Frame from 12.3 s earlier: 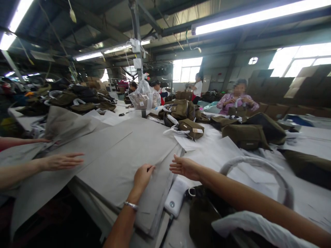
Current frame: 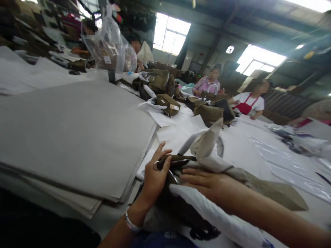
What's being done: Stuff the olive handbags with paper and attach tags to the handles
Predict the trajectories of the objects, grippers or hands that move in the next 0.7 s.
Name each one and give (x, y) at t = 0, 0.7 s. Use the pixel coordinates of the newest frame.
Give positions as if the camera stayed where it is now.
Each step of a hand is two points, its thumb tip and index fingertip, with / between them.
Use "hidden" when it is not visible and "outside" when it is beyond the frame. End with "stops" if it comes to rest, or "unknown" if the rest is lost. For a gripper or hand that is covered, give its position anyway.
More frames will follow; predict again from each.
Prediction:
olive handbag with white-wrapped handles: (189, 196) (239, 217)
left hand: (170, 156)/(164, 142) outside/(254, 183)

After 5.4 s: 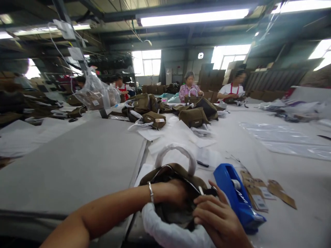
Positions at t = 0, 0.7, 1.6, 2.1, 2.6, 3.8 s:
olive handbag with white-wrapped handles: (173, 203) (176, 199) (184, 205) (190, 208) (196, 235) (201, 241)
left hand: (192, 207)/(197, 203) (211, 198)/(212, 189) (147, 180)/(150, 184) (164, 215)/(160, 177) (191, 190)/(200, 182) (217, 222)/(202, 220)
right hand: (200, 215)/(195, 218) (216, 190)/(214, 183) (228, 183)/(226, 178) (234, 186)/(231, 179) (218, 192)/(216, 183) (229, 204)/(230, 190)

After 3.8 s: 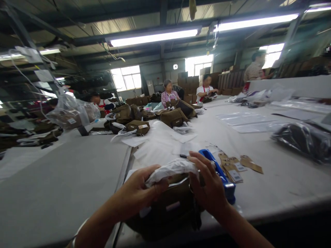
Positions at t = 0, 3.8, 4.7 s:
olive handbag with white-wrapped handles: (165, 207) (120, 174) (124, 221)
narrow white paper strip: hidden (140, 118) (158, 195)
left hand: (171, 183)/(166, 189) (107, 161)/(117, 173) (136, 176)/(134, 172)
right hand: (193, 174)/(189, 161) (140, 118)/(141, 123) (156, 164)/(143, 185)

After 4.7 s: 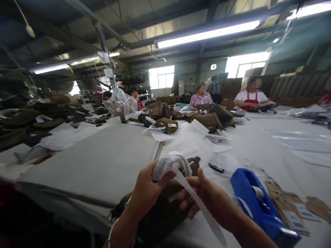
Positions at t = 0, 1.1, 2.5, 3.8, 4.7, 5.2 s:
olive handbag with white-wrapped handles: (163, 210) (170, 204) (170, 207) (186, 196) (188, 195) (188, 190)
narrow white paper strip: (198, 201) (191, 197) (170, 166) (180, 162) (193, 166) (194, 170)
left hand: (176, 173)/(172, 167) (169, 161)/(171, 160) (170, 154)/(176, 148) (179, 157)/(183, 148) (193, 147)/(194, 145) (198, 153)/(194, 147)
right hand: (198, 168)/(179, 183) (181, 183)/(184, 181) (178, 154)/(174, 158) (182, 161)/(182, 155) (194, 179)/(184, 171) (192, 197)/(185, 193)

